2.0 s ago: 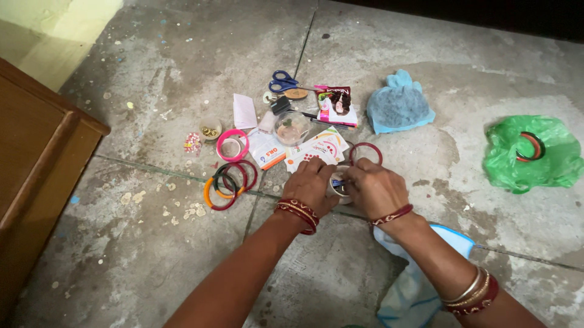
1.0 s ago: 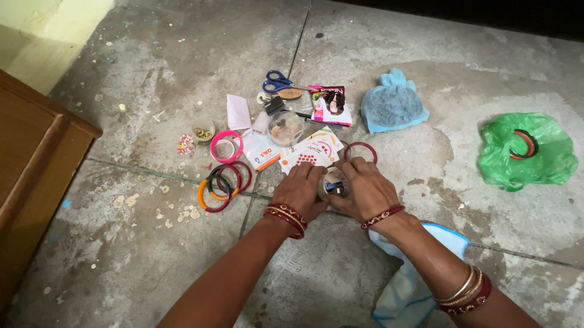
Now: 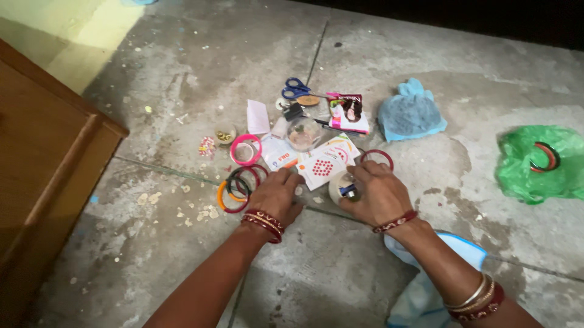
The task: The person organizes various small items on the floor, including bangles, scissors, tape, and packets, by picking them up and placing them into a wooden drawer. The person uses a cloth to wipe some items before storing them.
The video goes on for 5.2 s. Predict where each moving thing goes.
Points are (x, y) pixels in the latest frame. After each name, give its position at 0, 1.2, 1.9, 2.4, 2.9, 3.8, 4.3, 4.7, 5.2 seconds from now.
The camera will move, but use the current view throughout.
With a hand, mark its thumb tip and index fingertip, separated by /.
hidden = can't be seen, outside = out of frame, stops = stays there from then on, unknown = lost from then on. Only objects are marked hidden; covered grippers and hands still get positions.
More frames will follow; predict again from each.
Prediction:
small white round container with batteries: (346, 189) (187, 192) (184, 210) stops
bunch of red, orange and green bangles: (240, 189) (240, 189) (246, 182) (277, 186) (311, 194) (331, 221) (331, 202) (320, 196) (347, 193)
single dark red bangle: (376, 163) (376, 163) (376, 163) (376, 163) (376, 163) (376, 163) (376, 163) (381, 165) (371, 179)
blue and white patterned cloth: (429, 282) (429, 282) (429, 282) (431, 293) (443, 298) outside (352, 277) (354, 266) (354, 266)
left hand: (300, 207)/(301, 182) (209, 202)/(172, 185) (256, 201)/(247, 180) (282, 196)/(277, 174) (315, 190)/(284, 162) (340, 233)/(328, 164) (335, 204)/(302, 162) (328, 193)/(302, 164) (340, 193)/(323, 163)
right hand: (342, 201)/(350, 169) (289, 191)/(290, 175) (352, 215)/(352, 183) (392, 218)/(387, 203) (376, 237)/(380, 200) (342, 200)/(340, 180) (350, 187)/(355, 181) (382, 176)/(384, 172) (392, 189)/(381, 189)

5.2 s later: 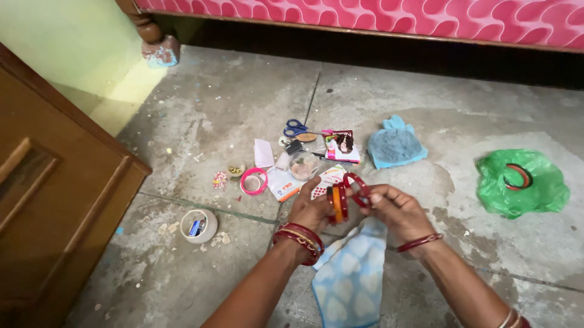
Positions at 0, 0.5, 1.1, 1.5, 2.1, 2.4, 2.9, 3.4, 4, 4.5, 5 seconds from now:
bunch of red, orange and green bangles: (338, 203) (331, 199) (334, 205) (354, 219) (315, 196) (326, 208) (338, 230) (332, 226) (302, 224) (293, 221) (295, 230)
blue and white patterned cloth: (351, 276) (351, 276) (346, 187) (361, 269) (349, 271) (355, 213) (356, 283) (336, 272) (366, 248) stops
left hand: (332, 204)/(317, 181) (323, 201)/(311, 175) (345, 215)/(313, 169) (357, 242)/(348, 170) (311, 179)/(281, 171) (288, 163)/(312, 168) (353, 224)/(311, 182) (334, 244)/(321, 183) (290, 178)/(310, 191) (276, 177)/(299, 193) (282, 180)/(298, 183)
right hand: (375, 198)/(366, 199) (360, 201)/(370, 186) (359, 205)/(352, 192) (352, 185)/(343, 196) (360, 193)/(329, 213) (383, 198)/(360, 180) (338, 191)/(326, 206) (333, 191)/(322, 197) (341, 200)/(341, 195) (301, 237)/(300, 223) (298, 236)/(294, 226)

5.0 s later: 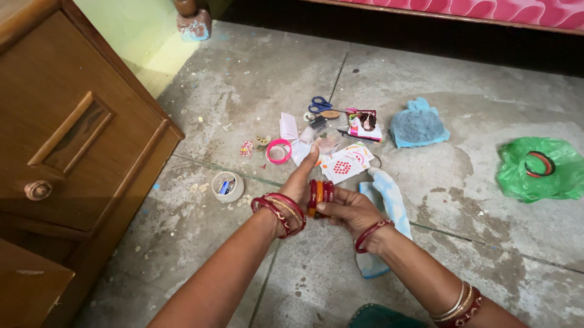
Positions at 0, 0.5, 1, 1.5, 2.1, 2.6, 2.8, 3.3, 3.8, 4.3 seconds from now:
bunch of red, orange and green bangles: (320, 199) (315, 213) (310, 218) (263, 224) outside outside outside outside outside outside
left hand: (313, 148)/(324, 156) (308, 158)/(320, 174) (304, 206)/(295, 193) (220, 278)/(217, 242) outside outside outside outside outside outside
right hand: (322, 205)/(318, 196) (318, 208)/(310, 204) (309, 221)/(302, 214) (273, 260)/(275, 242) outside outside outside outside outside outside

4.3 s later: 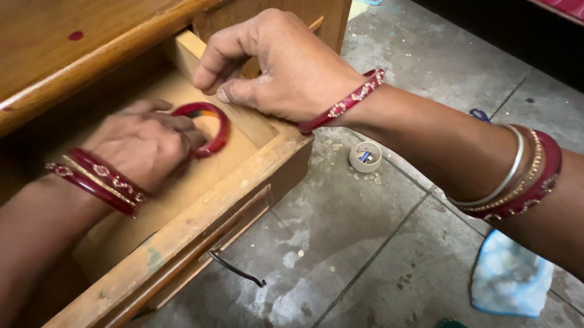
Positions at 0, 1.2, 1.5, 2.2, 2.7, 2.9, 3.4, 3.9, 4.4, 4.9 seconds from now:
bunch of red, orange and green bangles: (199, 129) (157, 94) (164, 101) (172, 111) (174, 114) (173, 116) (164, 105) (159, 88) (169, 92) (179, 97)
wooden drawer: (164, 191) (164, 191) (164, 191) (158, 204) stops
left hand: (178, 160)/(194, 147) (169, 126)/(158, 100) (169, 129)/(168, 116) (165, 137)/(160, 123) (175, 144)/(173, 128) (180, 146)/(173, 129) (154, 136)/(160, 121) (156, 115)/(160, 101) (304, 52)/(293, 38) (422, 129)/(428, 117)
right hand: (222, 93)/(205, 84) (203, 127)/(174, 120) (220, 153)/(210, 148) (248, 247)/(238, 192) (226, 163)/(226, 151) (221, 152)/(217, 146) (186, 136)/(188, 134) (178, 135)/(162, 132) (315, 61)/(307, 59) (462, 134)/(458, 132)

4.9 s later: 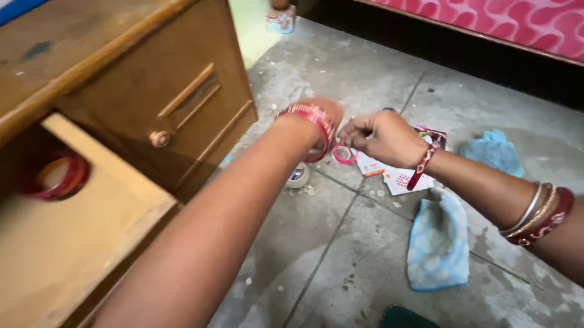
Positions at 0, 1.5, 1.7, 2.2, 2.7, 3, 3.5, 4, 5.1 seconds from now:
blue and white patterned cloth: (438, 243) (437, 247) (433, 220) (416, 206) (407, 216) stops
pink-rimmed jar lid: (345, 153) (365, 151) (386, 164) (408, 183) (365, 170) (358, 162) (361, 148) (381, 147) (359, 143)
clear round plastic jar: hidden (399, 150) (399, 150) (399, 150) (399, 150) (397, 152) (401, 154) (416, 152) (394, 156)
small clear plastic pouch: hidden hidden hidden hidden hidden hidden hidden (410, 156) (374, 161)
left hand: (313, 145)/(320, 132) (365, 162)/(360, 155) (389, 169)/(382, 164) (410, 195)/(408, 196) (373, 155)/(370, 153) (367, 148)/(369, 149) (378, 166)/(378, 159) (399, 160)/(395, 158) (373, 169)/(374, 152)
right hand: (347, 142)/(346, 140) (424, 207)/(419, 195) (432, 187)/(427, 180) (419, 169)/(411, 172) (416, 172)/(413, 160) (411, 169)/(400, 162) (419, 171)/(416, 165) (428, 154)/(423, 154) (393, 170)/(393, 165)

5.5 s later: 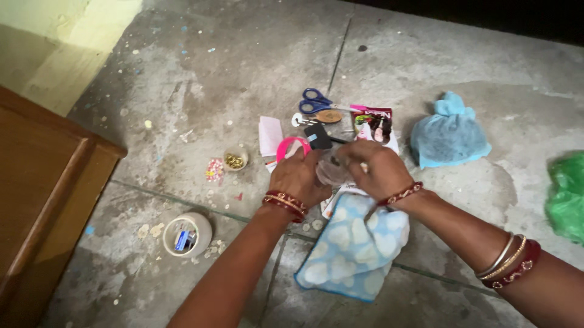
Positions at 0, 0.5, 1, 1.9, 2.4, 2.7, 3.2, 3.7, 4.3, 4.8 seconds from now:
pink-rimmed jar lid: (293, 150) (301, 159) (307, 157) (278, 145) (306, 149) (301, 153) (306, 153) (338, 175) (345, 176) (346, 176)
clear round plastic jar: (334, 169) (340, 175) (347, 173) (348, 181) stops
small clear plastic pouch: hidden hidden hidden (310, 145) (344, 172) (342, 177) hidden hidden hidden hidden
left hand: (327, 188)/(322, 153) (329, 196)/(322, 181) (328, 186)/(325, 181) (306, 158)/(298, 154) (329, 179)/(333, 162) (322, 184)/(326, 161) (308, 158)/(304, 132) (319, 154)/(326, 137) (330, 168)/(335, 156) (327, 170)/(333, 158)
right hand: (349, 165)/(340, 156) (348, 184)/(341, 176) (363, 181)/(360, 172) (357, 182)/(352, 169) (361, 175)/(357, 172) (361, 186)/(350, 182) (369, 181)/(356, 171) (355, 163)/(343, 160) (354, 174)/(353, 163) (358, 168)/(355, 155)

